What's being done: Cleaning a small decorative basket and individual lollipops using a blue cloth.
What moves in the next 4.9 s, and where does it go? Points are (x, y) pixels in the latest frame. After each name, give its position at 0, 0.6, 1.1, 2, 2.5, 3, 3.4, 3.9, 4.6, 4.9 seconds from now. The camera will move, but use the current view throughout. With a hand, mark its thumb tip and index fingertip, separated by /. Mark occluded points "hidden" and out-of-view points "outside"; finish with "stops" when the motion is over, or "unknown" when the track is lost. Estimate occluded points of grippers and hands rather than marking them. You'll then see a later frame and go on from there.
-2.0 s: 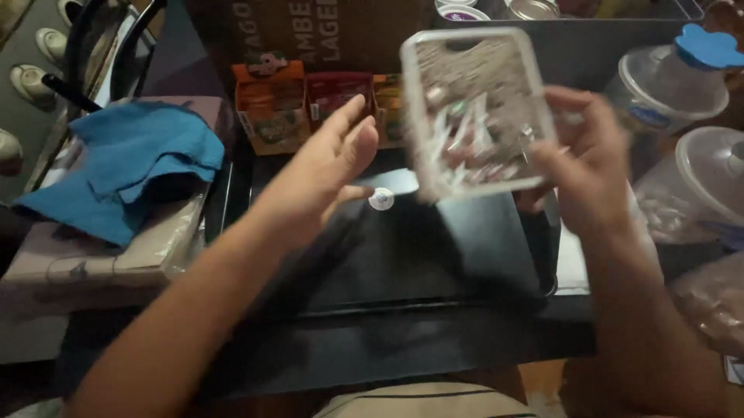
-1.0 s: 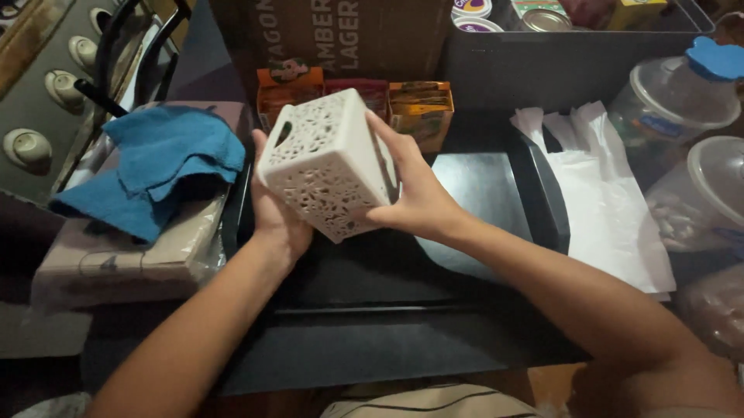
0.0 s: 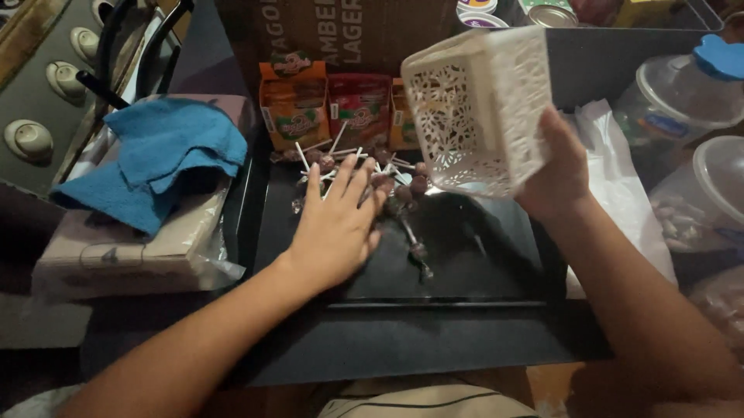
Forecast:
white perforated plastic basket: (479, 114) (514, 106) (423, 140) (362, 135) (449, 144) (431, 173) (402, 87) (382, 57) (368, 57) (417, 153)
blue cloth: (157, 157) (157, 157) (157, 157) (348, 66) (524, 64) (496, 107) (528, 119) (468, 142) (446, 136) (445, 120)
left hand: (376, 236)/(384, 191) (393, 214)/(407, 168) (419, 145)/(415, 116) (362, 129)/(316, 64) (456, 134)/(464, 129) (434, 183)/(447, 151) (354, 53)/(356, 25) (350, 76)/(340, 38) (372, 78)/(384, 61) (381, 86)/(472, 77)
right hand: (549, 97)/(496, 79) (583, 109)/(521, 104) (446, 160)/(462, 100) (313, 96)/(311, 61) (454, 136)/(523, 53) (479, 170)/(462, 113) (514, 127)/(478, 97) (519, 158)/(464, 108) (448, 174)/(448, 149) (437, 154)/(430, 109)

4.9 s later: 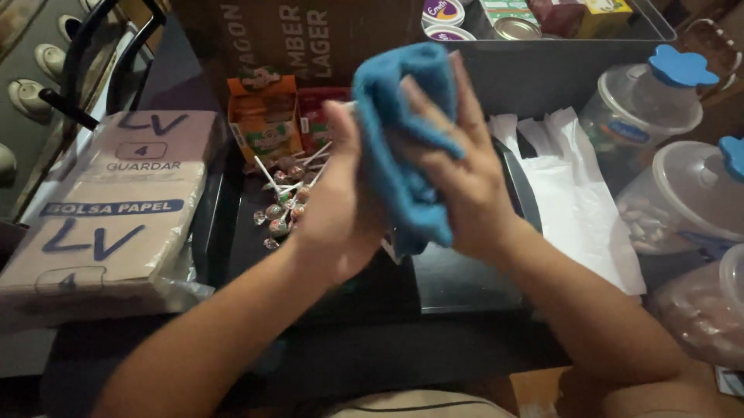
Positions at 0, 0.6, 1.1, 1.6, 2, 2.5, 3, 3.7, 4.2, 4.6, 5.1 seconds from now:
white perforated plastic basket: (378, 174) (389, 73) (402, 184) (423, 171) (435, 99) (394, 115) (362, 73) (445, 119) (433, 150) (435, 160) (441, 188)
blue cloth: (407, 139) (419, 174) (478, 140) (518, 105) (537, 145) (504, 78) (503, 85) (527, 181) (428, 230) (450, 122) (518, 128)
left hand: (335, 109)/(431, 97) (387, 137)/(396, 83) (402, 218)/(435, 151) (383, 232)/(407, 227) (367, 213)/(381, 183) (372, 122)/(379, 90) (281, 67)/(320, 44) (375, 142)/(359, 38) (383, 126)/(418, 146) (416, 158)/(431, 150) (409, 191)/(423, 101)
right hand: (398, 175)/(389, 130) (431, 229)/(416, 206) (461, 178)/(462, 151) (481, 133)/(472, 108) (551, 89)/(483, 71) (455, 131)/(479, 94) (473, 118)/(488, 97) (563, 105)/(460, 70) (420, 245)/(406, 213) (419, 175)/(417, 153) (423, 220)/(401, 208)

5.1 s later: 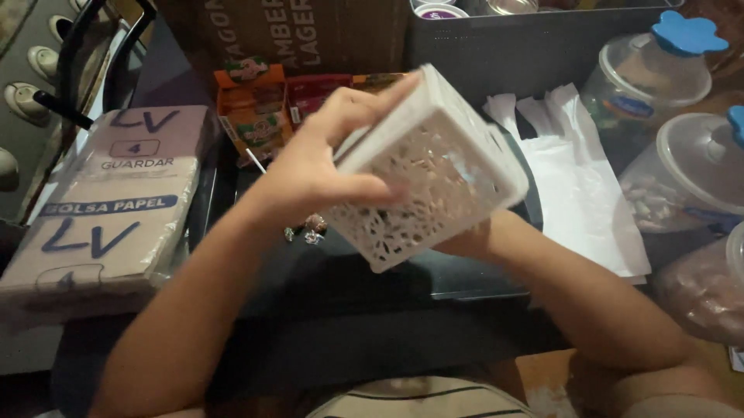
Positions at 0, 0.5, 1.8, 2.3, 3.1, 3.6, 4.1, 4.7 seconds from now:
white perforated plastic basket: (421, 172) (325, 81) (375, 85) (388, 55) (406, 163) (349, 83) (302, 63) (568, 116)
blue cloth: (493, 106) (569, 110) (480, 170) (504, 84) (476, 104) (478, 76) (437, 191) (519, 261)
left hand: (386, 176)/(401, 82) (232, 34)/(303, 27) (278, 47)/(372, 26) (289, 79)/(325, 45) (424, 236)/(456, 233) (362, 129)/(348, 72) (250, 77)/(248, 56) (503, 182)/(512, 178)
right hand: (409, 206)/(386, 194) (623, 91)/(622, 44) (421, 184)/(418, 113) (474, 70)/(458, 59) (465, 115)/(437, 87) (458, 99)/(458, 91) (422, 197)/(417, 167) (501, 272)/(507, 240)

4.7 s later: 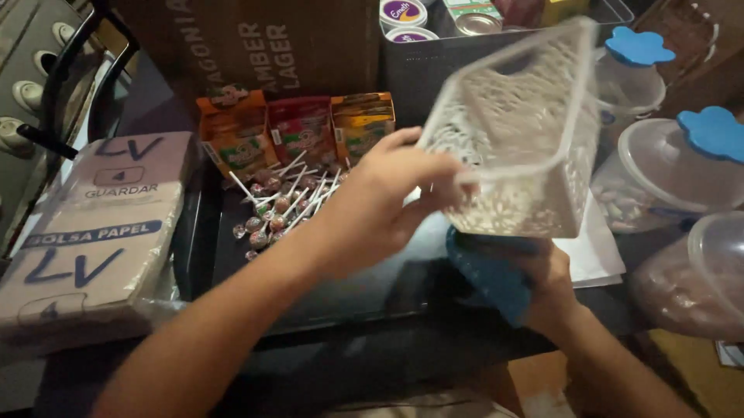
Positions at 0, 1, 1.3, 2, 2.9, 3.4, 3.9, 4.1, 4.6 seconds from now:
white perforated plastic basket: (514, 134) (450, 131) stops
blue cloth: (491, 269) (468, 271) (473, 265) (433, 245) (531, 243) (441, 241) (445, 244) (443, 241) (411, 250)
green wrapped lollipop: hidden hidden hidden hidden (373, 191) (397, 218) hidden hidden hidden
left hand: (458, 198)/(465, 193) (436, 168)/(444, 171) (443, 184)/(461, 151) (401, 239)/(387, 214) (365, 209)/(366, 194) (415, 226)/(412, 233) (396, 231)/(392, 231) (389, 259)/(394, 265) (397, 233)/(396, 204)
right hand: (475, 281)/(477, 250) (461, 288)/(447, 257) (466, 284)/(452, 252) (468, 210)/(461, 205) (514, 210)/(528, 198) (407, 248)/(395, 196) (414, 245)/(401, 216) (423, 255)/(423, 226) (399, 265)/(403, 183)

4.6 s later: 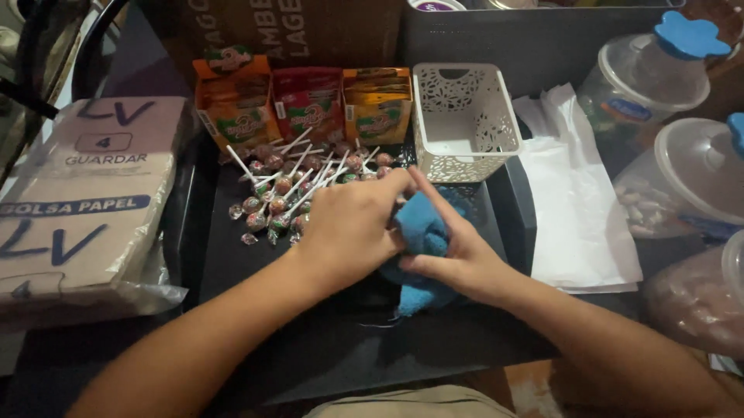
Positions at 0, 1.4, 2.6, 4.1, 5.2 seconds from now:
blue cloth: (424, 244) (416, 245) (425, 235) (446, 263) (433, 258)
wrapped lollipop: hidden hidden (393, 192) hidden (439, 133)
left hand: (410, 224)/(412, 192) (352, 169)/(342, 162) (370, 185)/(362, 182) (465, 238)/(442, 156) (433, 115)/(438, 111)
right hand: (410, 259)/(420, 170) (418, 211)/(414, 204) (456, 173)/(404, 185) (452, 194)/(429, 179) (402, 229)/(407, 233)

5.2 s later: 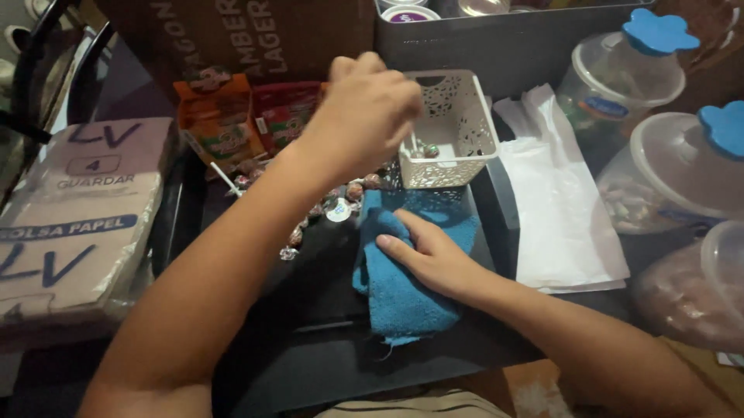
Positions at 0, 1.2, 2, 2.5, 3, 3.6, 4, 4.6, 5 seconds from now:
blue cloth: (409, 267) (416, 266) (416, 262) (404, 263) (405, 254) (419, 231) (422, 234) (436, 248) (424, 256)
wrapped lollipop: hidden hidden (407, 206) (418, 94) (429, 133) stops
wrapped lollipop: hidden hidden hidden hidden hidden (367, 156) (411, 194) (407, 203) (405, 210)
left hand: (404, 125)/(409, 121) (410, 231)/(401, 211) (379, 222)/(391, 218) (425, 124)/(436, 104) (407, 100)/(401, 101) (360, 182)/(364, 157) (425, 212)/(427, 213) (427, 231)/(424, 219) (408, 183)/(412, 156)
right hand: (377, 239)/(383, 243) (412, 217)/(413, 186) (402, 230)/(390, 240) (390, 234)/(396, 260) (408, 221)/(391, 233) (437, 212)/(433, 197) (401, 244)/(428, 161) (433, 221)/(433, 154) (395, 229)/(399, 262)

